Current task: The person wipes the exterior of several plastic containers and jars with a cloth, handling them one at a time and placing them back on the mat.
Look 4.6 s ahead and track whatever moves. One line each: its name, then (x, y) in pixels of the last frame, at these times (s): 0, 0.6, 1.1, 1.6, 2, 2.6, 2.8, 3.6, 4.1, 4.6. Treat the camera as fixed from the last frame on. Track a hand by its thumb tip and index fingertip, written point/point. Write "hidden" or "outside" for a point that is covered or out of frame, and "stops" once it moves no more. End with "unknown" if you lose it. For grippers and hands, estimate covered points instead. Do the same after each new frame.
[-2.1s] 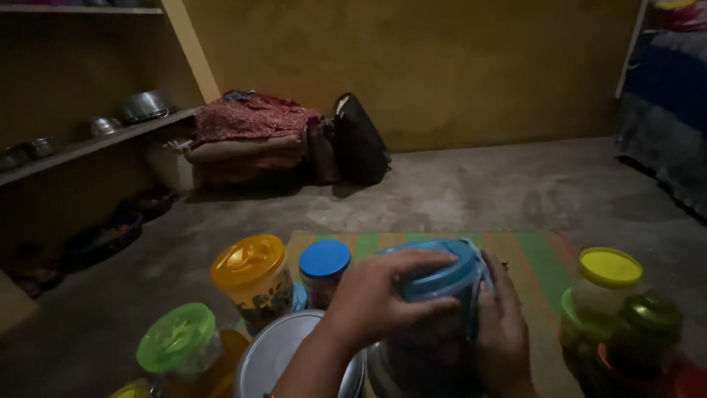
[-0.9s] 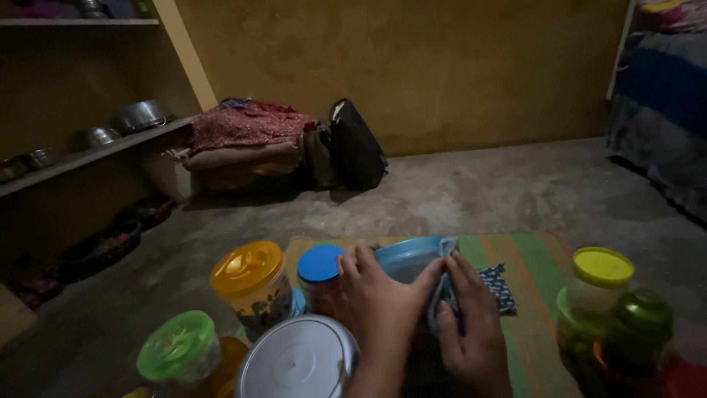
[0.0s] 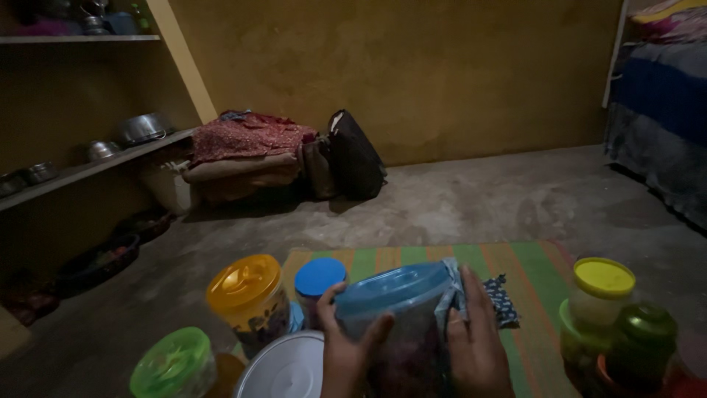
large clear container with light blue lid: (403, 329) (432, 322) (414, 317) (391, 307) (403, 319) (444, 333) (446, 338) (426, 333) (429, 330) (422, 327)
blue patterned wiping cloth: (451, 301) (503, 337) (485, 344) (471, 350) (506, 319) (388, 287) (439, 299) (414, 297) (424, 290) (416, 284)
left hand: (388, 313)/(342, 281) (430, 344)/(370, 277) (352, 326)/(329, 293) (402, 311)/(326, 289) (435, 341)/(354, 307) (409, 306)/(400, 284) (418, 311)/(400, 294) (386, 279)/(389, 277) (385, 275)/(366, 266) (384, 287)/(358, 286)
right hand: (459, 309)/(464, 271) (509, 303)/(510, 271) (460, 311)/(441, 304) (487, 320)/(468, 311) (529, 299)/(506, 287) (383, 281)/(375, 274) (415, 256)/(423, 267) (369, 262)/(370, 257) (388, 244)/(392, 244) (400, 241)/(411, 244)

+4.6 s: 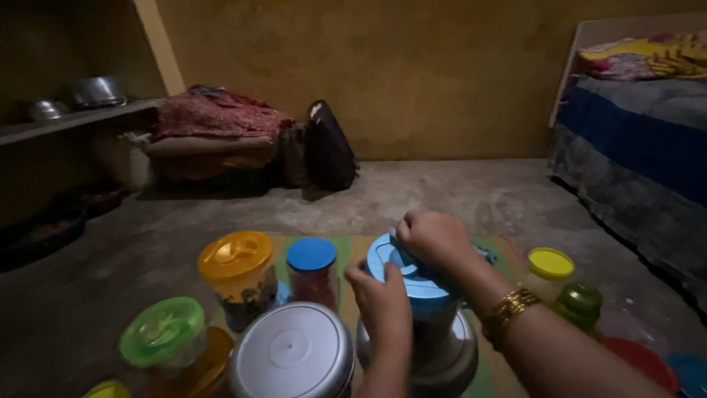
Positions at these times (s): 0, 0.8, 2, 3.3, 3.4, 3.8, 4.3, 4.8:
blue patterned wiping cloth: (413, 263) (450, 267) (453, 272) (449, 259) (454, 259) (453, 257) (456, 266) (461, 271)
left hand: (389, 263)/(363, 262) (382, 246)/(374, 240) (465, 275)/(422, 231) (460, 293)/(422, 232) (460, 293)/(420, 232) (453, 310)/(426, 236) (455, 302)/(425, 234) (456, 290)/(422, 236)
right hand: (403, 224)/(410, 229) (447, 244)/(449, 240) (460, 263)/(455, 247) (452, 242)/(446, 231) (463, 257)/(458, 244) (444, 234)/(436, 228) (448, 244)/(446, 233) (454, 254)/(459, 242)

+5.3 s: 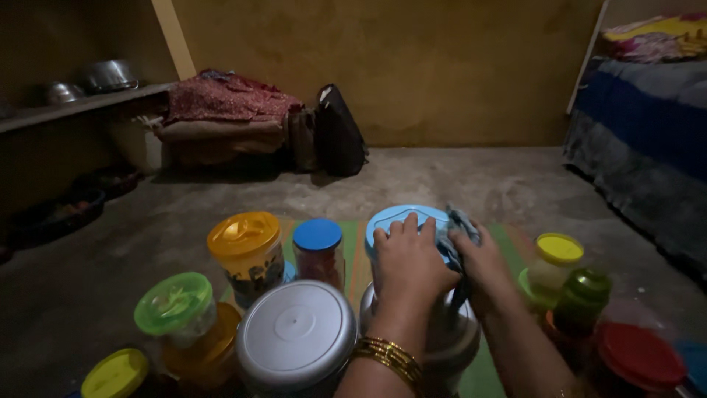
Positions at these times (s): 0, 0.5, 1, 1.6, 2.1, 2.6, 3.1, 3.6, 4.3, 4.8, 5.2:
blue patterned wiping cloth: (457, 243) (456, 238) (451, 242) (458, 252) (455, 242) (459, 237) (456, 239) (462, 238) (453, 231) (457, 236) (436, 218)
left hand: (451, 270)/(428, 219) (446, 284)/(427, 229) (444, 282)/(425, 228) (441, 273)/(424, 229) (452, 275)/(422, 230) (458, 283)/(433, 236) (449, 283)/(424, 233) (448, 280)/(416, 224) (449, 283)/(414, 230) (453, 283)/(413, 232) (448, 275)/(418, 229)
right hand: (451, 228)/(455, 214) (443, 216)/(436, 212) (444, 229)/(451, 215) (452, 242)/(460, 229) (447, 223)/(445, 215) (443, 214)/(437, 219) (449, 228)/(452, 217) (448, 235)/(458, 218) (433, 234)/(446, 213) (454, 228)/(452, 227) (437, 237)/(436, 218)

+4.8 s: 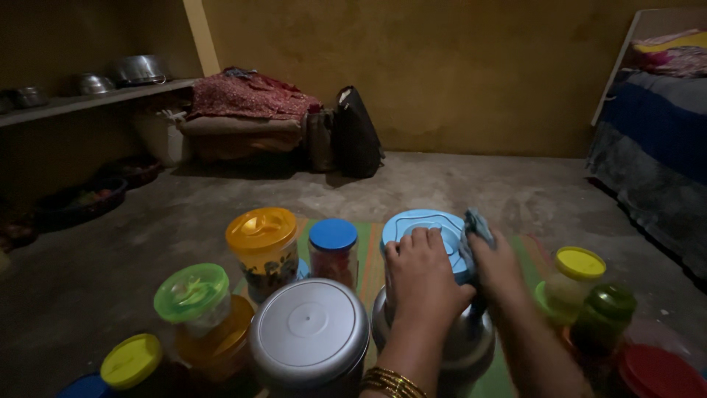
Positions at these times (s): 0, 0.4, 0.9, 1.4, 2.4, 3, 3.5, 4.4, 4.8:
blue patterned wiping cloth: (474, 243) (454, 222) (468, 242) (416, 230) (471, 239) (476, 238) (446, 246) (453, 229) (472, 247)
left hand: (470, 289)/(431, 235) (464, 281)/(437, 232) (475, 296)/(441, 239) (449, 265)/(442, 245) (460, 274)/(441, 245) (451, 271)/(444, 243) (472, 277)/(425, 232) (477, 274)/(431, 250) (476, 271)/(429, 243)
right hand: (472, 234)/(469, 233) (455, 242)/(454, 223) (400, 212)/(400, 212) (399, 206)/(406, 211) (408, 202)/(413, 210) (420, 203)/(427, 211) (397, 203)/(402, 208) (447, 208)/(459, 205) (463, 236)/(466, 225)

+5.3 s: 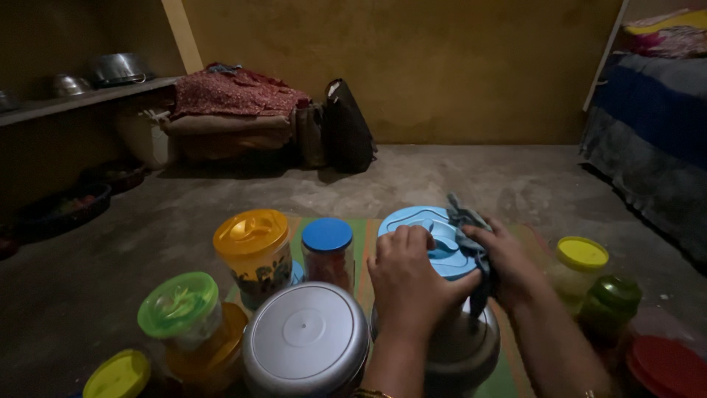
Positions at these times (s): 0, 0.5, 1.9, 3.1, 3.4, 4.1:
blue patterned wiping cloth: (472, 243) (465, 236) (471, 238) (414, 229) (362, 250) (380, 251)
left hand: (478, 273)/(427, 245) (479, 267)/(429, 248) (476, 279)/(445, 259) (424, 255)/(387, 219) (357, 251)/(346, 237) (387, 216)/(383, 226)
right hand: (464, 228)/(460, 214) (447, 216)/(442, 211) (457, 213)/(450, 215) (434, 214)/(420, 189) (410, 204)/(411, 194) (414, 212)/(409, 201)

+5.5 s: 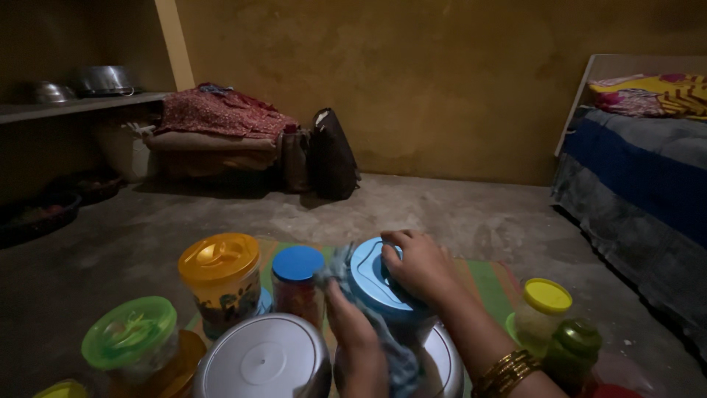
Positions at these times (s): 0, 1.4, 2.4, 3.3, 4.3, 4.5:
large clear container with light blue lid: (395, 303) (407, 300) (413, 297) (404, 312) (406, 313) (397, 311)
blue patterned wiping cloth: (362, 307) (429, 304) (450, 277) (443, 299) (426, 324) (423, 327)
left hand: (326, 279)/(342, 270) (413, 256)/(391, 222) (416, 258)/(396, 228) (414, 265)/(398, 237) (438, 265)/(411, 261) (440, 264)/(412, 269)
right hand: (386, 249)/(385, 235) (420, 239)/(412, 232) (443, 254)/(428, 242) (457, 306)/(444, 282) (428, 324)/(419, 310) (436, 311)/(422, 307)

